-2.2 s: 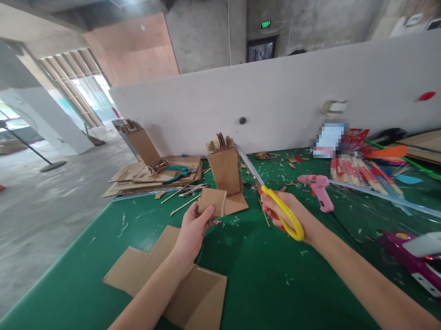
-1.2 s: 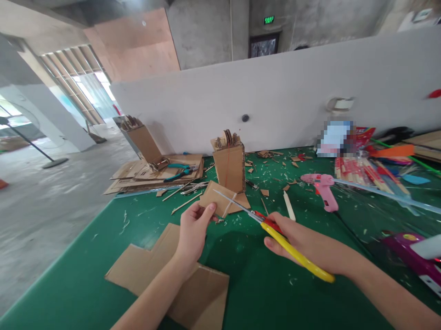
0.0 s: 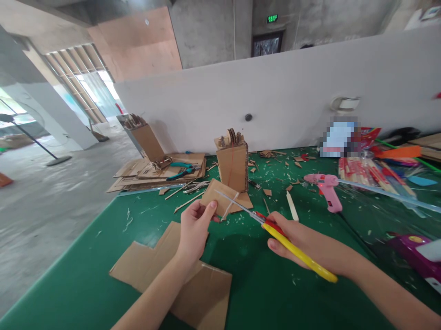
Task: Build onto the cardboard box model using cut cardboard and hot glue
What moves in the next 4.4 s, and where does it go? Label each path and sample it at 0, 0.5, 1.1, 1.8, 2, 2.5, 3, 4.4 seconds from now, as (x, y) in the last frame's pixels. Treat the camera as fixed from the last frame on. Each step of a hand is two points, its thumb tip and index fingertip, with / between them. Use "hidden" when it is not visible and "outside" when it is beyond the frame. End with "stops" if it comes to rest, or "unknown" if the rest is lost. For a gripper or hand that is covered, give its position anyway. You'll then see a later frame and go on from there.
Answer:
yellow and red scissors: (270, 227) (270, 227) (273, 231) (274, 233) (271, 231) (217, 193) (248, 208) (250, 220)
small cardboard piece: (220, 198) (221, 199) (228, 204) (229, 206) (231, 209) (184, 187) (197, 193) (207, 200)
left hand: (215, 201)/(214, 208) (217, 202)/(217, 208) (226, 206)/(224, 211) (227, 209)/(226, 216) (229, 211)/(228, 218) (185, 187)/(183, 186) (197, 193)/(196, 194) (206, 198)/(207, 202)
right hand: (266, 241)/(273, 238) (262, 238)/(270, 233) (269, 243)/(279, 239) (267, 245)/(279, 240) (263, 243)/(276, 238) (209, 203)/(229, 198) (241, 220)/(249, 218) (242, 232)/(251, 227)

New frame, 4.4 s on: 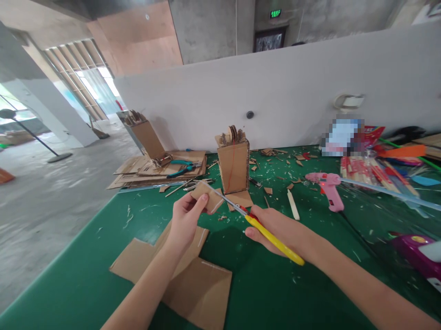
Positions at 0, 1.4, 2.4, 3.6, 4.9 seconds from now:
yellow and red scissors: (251, 218) (258, 210) (289, 198) (295, 200) (295, 200)
small cardboard piece: (208, 197) (209, 196) (240, 236) (240, 236) (239, 204)
small cardboard rectangle: (210, 196) (210, 196) (210, 196) (215, 187) hidden
left hand: (207, 196)/(208, 200) (209, 195)/(209, 196) (221, 222)/(227, 212) (214, 193)/(212, 182) (232, 199)/(245, 201)
right hand: (242, 230)/(252, 225) (250, 221)/(261, 221) (289, 201)/(273, 210) (293, 205)/(279, 211) (284, 209)/(275, 209)

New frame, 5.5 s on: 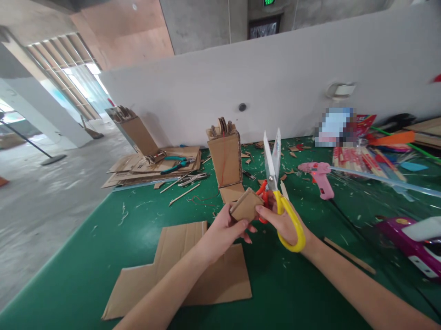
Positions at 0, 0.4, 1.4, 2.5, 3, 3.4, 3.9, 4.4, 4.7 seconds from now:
yellow and red scissors: (276, 192) (279, 191) (274, 194) (270, 208) (271, 210) (269, 209) (269, 212) stops
small cardboard piece: (247, 205) (249, 204) (246, 205) (219, 189) (219, 189) (219, 189) (219, 190) (223, 192) (223, 192)
left hand: (254, 220)/(250, 208) (250, 211)/(246, 207) (250, 210)/(247, 206) (220, 195)/(217, 193) (222, 196)/(219, 195) (220, 196)/(219, 194) (220, 198)/(220, 194) (223, 199)/(223, 195) (225, 200)/(224, 196)
right hand: (256, 204)/(257, 198) (258, 202)/(259, 197) (255, 207)/(253, 199) (267, 227)/(264, 212) (269, 227)/(265, 214) (264, 224)/(268, 217) (262, 224)/(270, 218) (263, 227)/(266, 217) (260, 222)/(271, 220)

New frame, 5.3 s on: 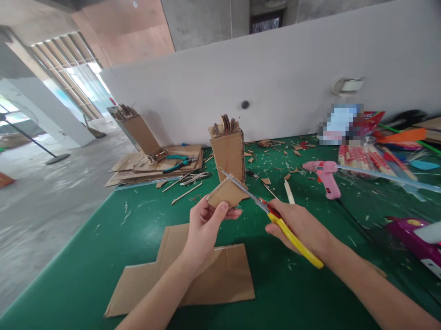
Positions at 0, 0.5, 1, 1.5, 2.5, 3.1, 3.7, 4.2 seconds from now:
yellow and red scissors: (271, 214) (269, 214) (290, 192) (305, 178) (284, 193) (278, 202) (277, 202) (278, 205)
small cardboard piece: (227, 194) (226, 195) (263, 163) (271, 163) (228, 173) (230, 177) stops
left hand: (228, 201)/(227, 198) (228, 201)/(227, 200) (265, 169)/(262, 172) (273, 169)/(270, 172) (230, 176)/(228, 172) (234, 180)/(232, 178) (234, 180)/(232, 182) (235, 182)/(231, 184)
right hand: (262, 224)/(275, 221) (261, 226)/(275, 222) (282, 196)/(280, 207) (301, 181)/(284, 190) (279, 208)/(272, 200) (276, 218)/(273, 208) (274, 216)/(280, 214) (271, 215)/(283, 216)

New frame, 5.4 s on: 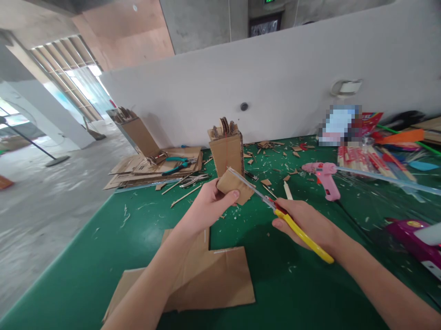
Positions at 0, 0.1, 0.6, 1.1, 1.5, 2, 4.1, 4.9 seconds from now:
yellow and red scissors: (278, 211) (278, 211) (275, 212) (278, 213) (275, 212) (293, 192) hidden (293, 181)
small cardboard piece: (236, 187) (236, 187) (234, 187) (240, 191) (238, 192) (245, 191) (238, 228) (237, 223)
left hand: (241, 191)/(239, 190) (242, 191)/(239, 191) (239, 191)/(234, 192) (245, 195)/(241, 195) (246, 198)/(242, 200) (248, 196)/(247, 190) (216, 195)/(212, 181) (206, 195)/(206, 197)
right hand: (269, 220)/(284, 221) (269, 219)/(285, 221) (268, 221)/(282, 223) (268, 219)/(283, 223) (267, 220)/(284, 224) (284, 196)/(289, 215) unknown

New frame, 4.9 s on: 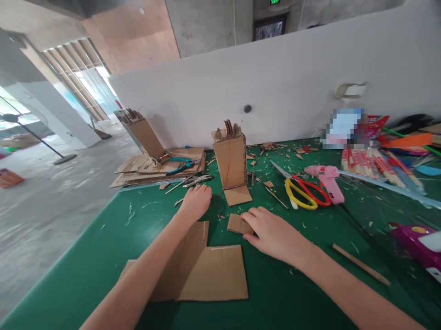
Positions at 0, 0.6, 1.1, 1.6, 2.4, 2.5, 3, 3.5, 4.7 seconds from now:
pink hot glue gun: (327, 177) (327, 177) hidden hidden (284, 189) (276, 195) (268, 209) stops
large notched cardboard sheet: (185, 268) (185, 268) (175, 257) (168, 240) stops
left hand: (208, 195)/(209, 197) (225, 217)/(227, 207) (231, 251)/(230, 220) (224, 200)/(222, 201) (228, 196)/(228, 193) (224, 197)/(228, 196) (227, 199)/(229, 201) stops
right hand: (247, 234)/(242, 224) (268, 215)/(280, 217) unknown

